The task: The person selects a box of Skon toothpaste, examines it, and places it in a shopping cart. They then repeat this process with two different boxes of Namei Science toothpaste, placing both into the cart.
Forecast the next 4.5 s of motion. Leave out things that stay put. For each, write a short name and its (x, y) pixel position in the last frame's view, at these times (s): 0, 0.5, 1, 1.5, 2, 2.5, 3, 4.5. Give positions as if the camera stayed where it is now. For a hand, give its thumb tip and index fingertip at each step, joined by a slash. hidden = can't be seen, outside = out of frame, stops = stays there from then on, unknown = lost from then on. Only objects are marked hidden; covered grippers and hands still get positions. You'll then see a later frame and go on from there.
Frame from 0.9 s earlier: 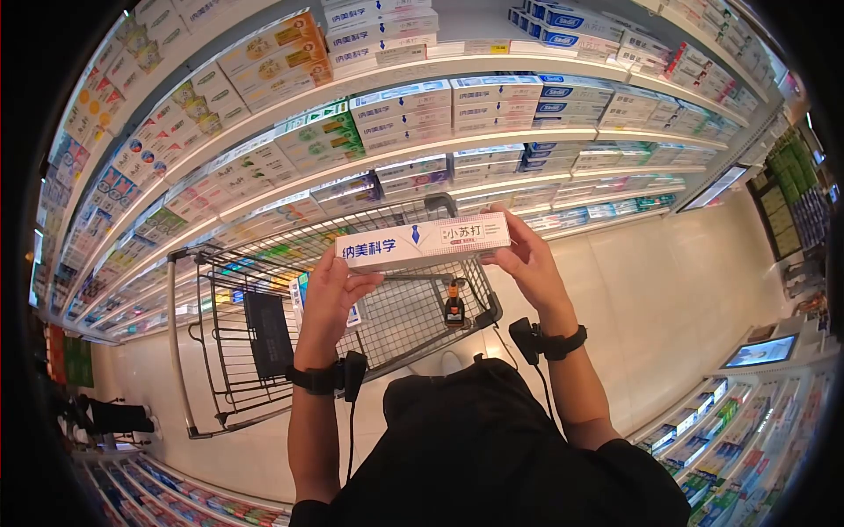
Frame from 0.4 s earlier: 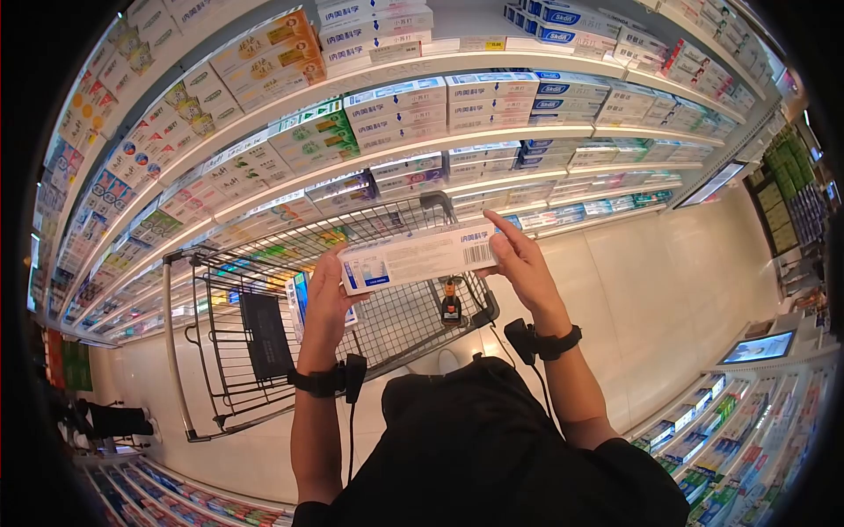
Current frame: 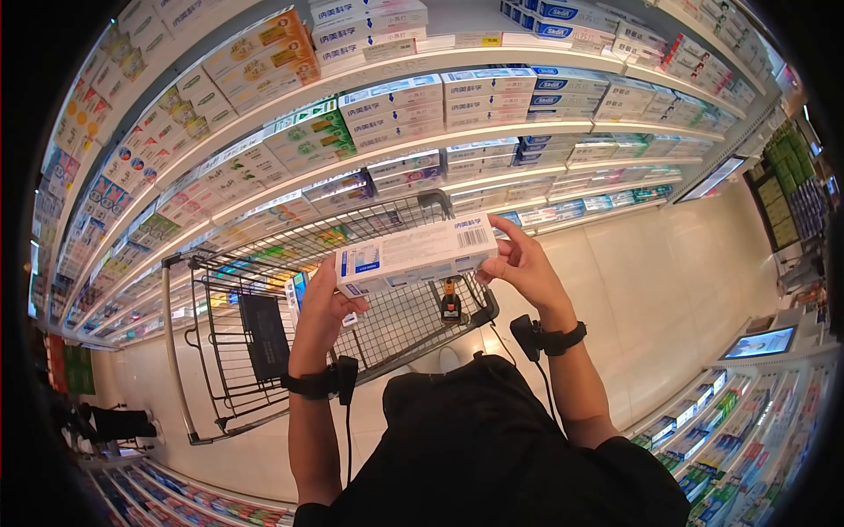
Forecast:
white Namei Science toothpaste box: (415, 254) (409, 258) (397, 261) (333, 287) (327, 289) (329, 291) (418, 230) (418, 230)
left hand: (335, 266)/(353, 253) (331, 271)/(349, 275) (362, 304)/(373, 297) (358, 346)/(334, 336) (349, 369)/(340, 357) (353, 373)/(347, 365) (367, 384)/(356, 372) (434, 364)/(433, 340)
right hand: (485, 262)/(483, 218) (482, 268)/(478, 242) (480, 229)/(467, 226) (350, 294)/(358, 290) (338, 295)/(346, 289) (340, 296)/(352, 299) (411, 259)/(417, 252) (536, 250)/(544, 257)

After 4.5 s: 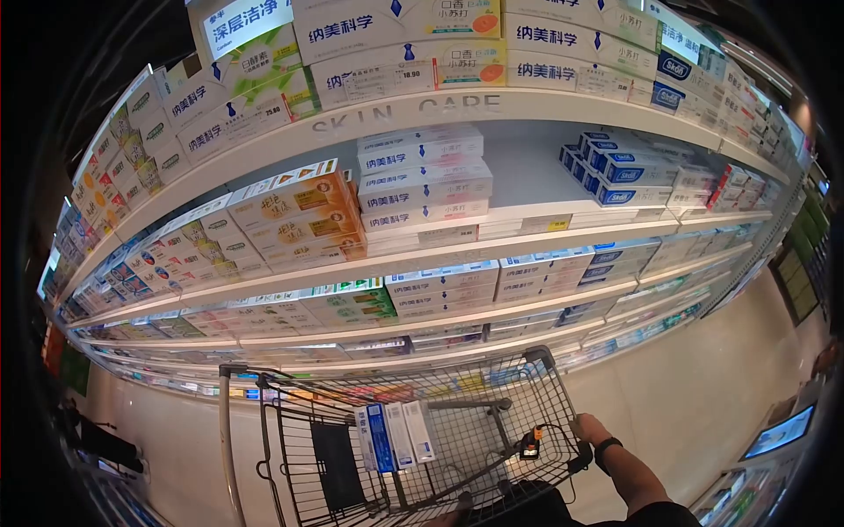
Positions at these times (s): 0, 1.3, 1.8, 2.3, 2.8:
left hand: outside/(461, 511) (424, 232)/(402, 226) (425, 226)/(395, 235) (422, 230)/(393, 239) (419, 233)/(393, 238)
right hand: (569, 423)/(576, 427) (470, 185)/(478, 190) (470, 194)/(481, 190) (471, 199)/(481, 189) (478, 204)/(477, 185)

